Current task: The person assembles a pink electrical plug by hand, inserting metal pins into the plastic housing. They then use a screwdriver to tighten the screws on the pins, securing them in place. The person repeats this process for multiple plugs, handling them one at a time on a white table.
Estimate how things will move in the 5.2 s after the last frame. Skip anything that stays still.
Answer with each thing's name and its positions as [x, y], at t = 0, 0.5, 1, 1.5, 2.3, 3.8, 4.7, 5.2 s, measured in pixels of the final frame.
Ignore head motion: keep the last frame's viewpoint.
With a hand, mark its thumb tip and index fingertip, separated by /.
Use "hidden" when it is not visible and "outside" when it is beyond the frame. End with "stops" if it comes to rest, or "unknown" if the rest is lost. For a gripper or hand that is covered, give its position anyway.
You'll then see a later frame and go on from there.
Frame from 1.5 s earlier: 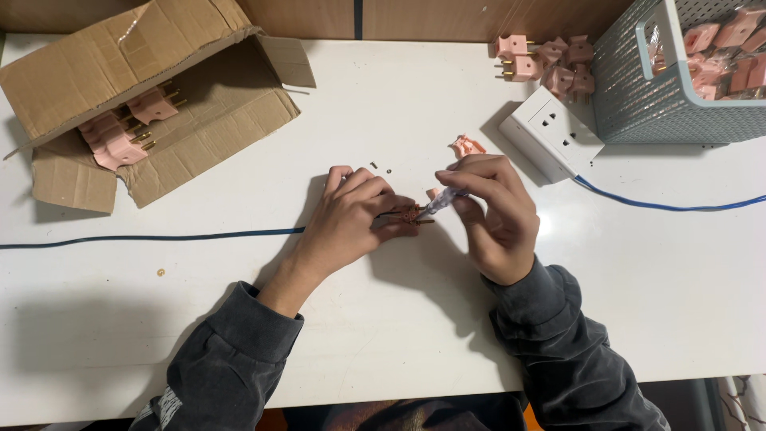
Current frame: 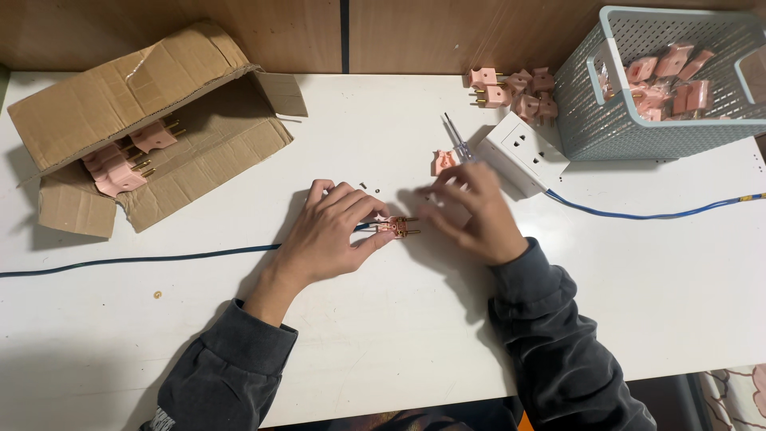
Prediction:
pink plug housing half: [390, 227] [396, 229] [398, 224] [398, 228] [395, 227] [388, 223] [405, 190] [407, 190]
dark blue cable with stripped ends: [186, 255] [192, 254] [196, 253] [198, 252] [201, 250] stops
left hand: [393, 236]/[387, 214] [391, 228]/[382, 227] [393, 228]/[385, 226] [395, 222]/[385, 219] [393, 214]/[382, 210] [377, 194]/[364, 195] [389, 205]/[381, 202] [393, 212]/[390, 207]
right hand: [425, 211]/[424, 191] [400, 247]/[403, 214] [408, 232]/[410, 222] [408, 229]/[410, 219] [408, 224]/[414, 216] [393, 226]/[395, 219] [407, 209]/[410, 200] [405, 216]/[408, 209]

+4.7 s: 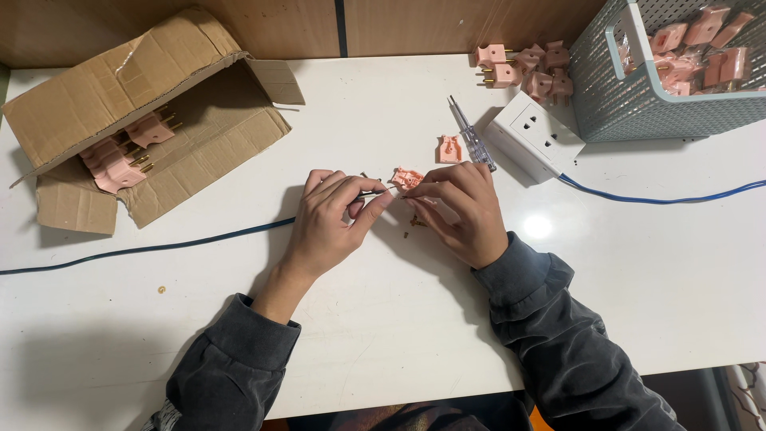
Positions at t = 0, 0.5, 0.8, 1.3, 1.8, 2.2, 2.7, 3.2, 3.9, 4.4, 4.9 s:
left hand: [390, 197]/[381, 193] [394, 203]/[391, 198] [401, 209]/[400, 202] [399, 208]/[397, 201] [401, 212]/[396, 206] [404, 216]/[401, 209] stops
right hand: [409, 200]/[411, 191] [407, 206]/[410, 200] [411, 210]/[413, 204] [416, 206]/[416, 199] [414, 206]/[414, 202] [414, 210]/[415, 204] [415, 209]/[417, 204] [415, 210]/[416, 203] [415, 214]/[414, 203] [416, 214]/[416, 208] [417, 218]/[416, 211]

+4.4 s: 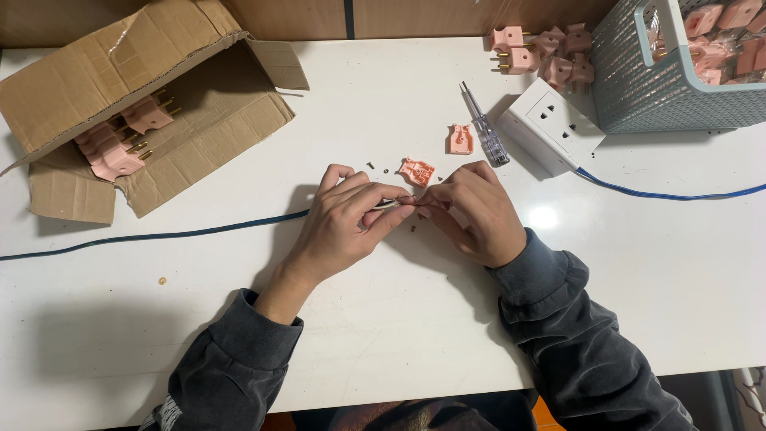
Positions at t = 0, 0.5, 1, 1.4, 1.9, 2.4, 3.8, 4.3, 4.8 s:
dark blue cable with stripped ends: [201, 232] [202, 232] [201, 231] [203, 231] [203, 231] [201, 231] [181, 244] [200, 236] [209, 232]
left hand: [408, 207]/[408, 199] [409, 204]/[412, 200] [407, 201]/[409, 198] [408, 204]/[412, 199] [409, 206]/[414, 202] [408, 202]/[414, 197] [330, 128]/[337, 125] [377, 169]/[387, 161] [412, 194]/[426, 168]
right hand: [425, 207]/[424, 201] [425, 212]/[424, 203] [423, 202]/[428, 191] [422, 204]/[429, 196] [420, 206]/[426, 202] [424, 200]/[424, 198] [450, 180]/[450, 172] [440, 205]/[436, 199] [428, 211]/[424, 200]

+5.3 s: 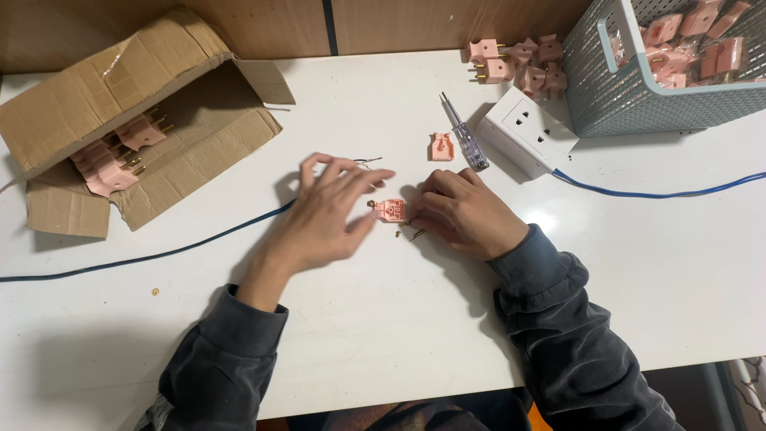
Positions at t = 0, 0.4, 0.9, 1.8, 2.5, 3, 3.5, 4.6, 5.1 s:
brass plug pin: [409, 215] [407, 213] [400, 200] hidden [396, 202] [397, 203] [398, 204] hidden hidden
left hand: [372, 216]/[389, 177] [370, 204]/[367, 201] [389, 204]/[381, 200] [406, 202]/[397, 198] [400, 222]/[394, 198] [396, 225]/[392, 204] [396, 226]/[391, 200] [414, 215]/[413, 208] [410, 212]/[419, 206]
right hand: [414, 223]/[415, 216] [419, 213]/[416, 207] [412, 201]/[403, 197] [412, 201]/[410, 194] [411, 203]/[408, 197] [413, 207]/[410, 203] [408, 207]/[409, 198] [418, 237]/[419, 229] [421, 237]/[422, 221]

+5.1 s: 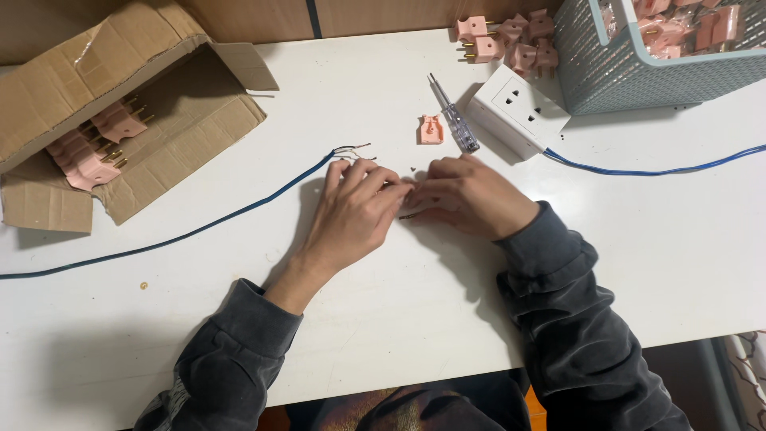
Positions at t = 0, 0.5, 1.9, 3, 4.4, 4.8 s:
brass plug pin: [409, 215] [430, 179] [388, 186] [388, 196] hidden [391, 197]
left hand: [399, 198]/[409, 191] [413, 200]/[416, 196] [378, 194]/[383, 188] [374, 205]/[371, 200] [389, 188]/[392, 197] [394, 208]/[384, 168]
right hand: [411, 223]/[412, 206] [438, 175]/[436, 168] [400, 186]/[393, 178] [399, 199]/[395, 198] [398, 196]/[398, 186] [402, 182]/[406, 176]

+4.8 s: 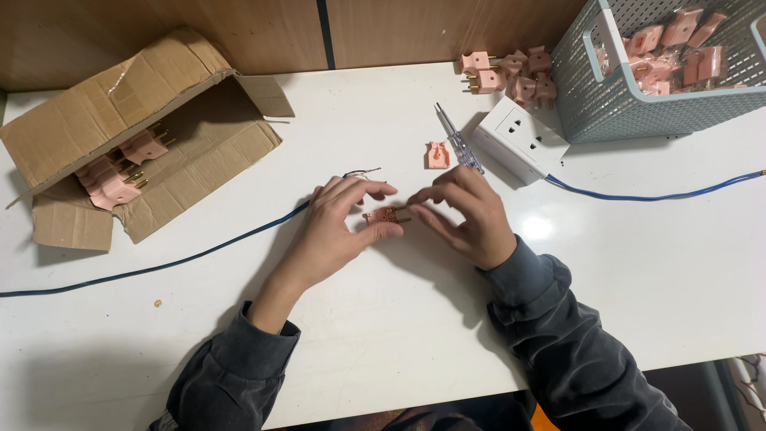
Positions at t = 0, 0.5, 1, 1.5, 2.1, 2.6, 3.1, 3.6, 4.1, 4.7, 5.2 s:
clear-handled screwdriver: [458, 141] [458, 141] [458, 141] [458, 141] [458, 141] [458, 141] [462, 141] [447, 177] [427, 198] [412, 204] [397, 195]
left hand: [405, 230]/[395, 191] [391, 233]/[386, 198] [392, 241]/[390, 201] [391, 240]/[391, 200] [392, 241]/[390, 198] [393, 242]/[391, 197] [392, 242]/[390, 197] [399, 241]/[386, 218] [399, 234]/[390, 220] [394, 236]/[386, 226] [398, 236]/[391, 218]
right hand: [412, 204]/[416, 199] [409, 213]/[405, 204] [399, 223]/[401, 214] [397, 221]/[402, 214] [392, 222]/[402, 215] [400, 209]/[401, 196] [475, 160]/[484, 154] [454, 179]/[454, 153] [428, 201]/[426, 182] [418, 213]/[416, 173] [397, 203]/[402, 173]

